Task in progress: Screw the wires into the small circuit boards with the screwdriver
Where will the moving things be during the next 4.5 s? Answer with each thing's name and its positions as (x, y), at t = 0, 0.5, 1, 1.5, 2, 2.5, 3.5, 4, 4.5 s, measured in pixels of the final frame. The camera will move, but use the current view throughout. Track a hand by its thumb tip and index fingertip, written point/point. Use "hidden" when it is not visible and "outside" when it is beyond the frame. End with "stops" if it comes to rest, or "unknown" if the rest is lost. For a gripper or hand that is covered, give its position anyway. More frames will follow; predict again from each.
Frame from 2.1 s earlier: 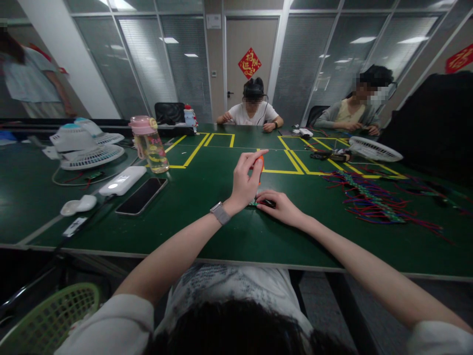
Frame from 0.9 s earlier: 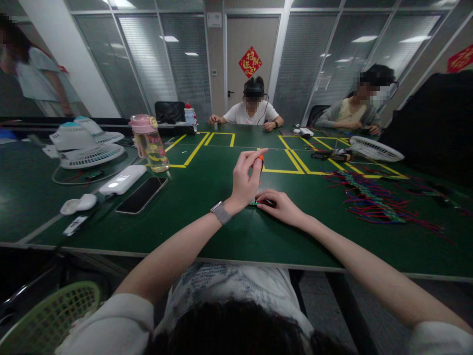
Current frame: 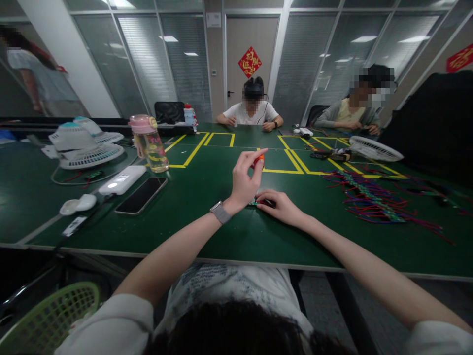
left hand: (262, 160)/(269, 151) (260, 159)/(269, 152) (263, 160)/(269, 154) (268, 163)/(268, 158) (268, 162)/(269, 157) (268, 162)/(270, 155) (261, 159)/(269, 151) (267, 165)/(270, 152) (268, 168)/(270, 152)

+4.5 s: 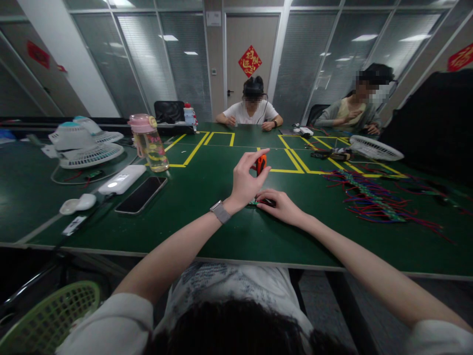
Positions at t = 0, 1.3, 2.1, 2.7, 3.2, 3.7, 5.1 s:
left hand: (268, 167)/(270, 151) (268, 162)/(269, 155) (262, 159)/(268, 149) (264, 161)/(269, 150) (256, 158)/(265, 147) (259, 158)/(268, 149) (261, 160)/(269, 151)

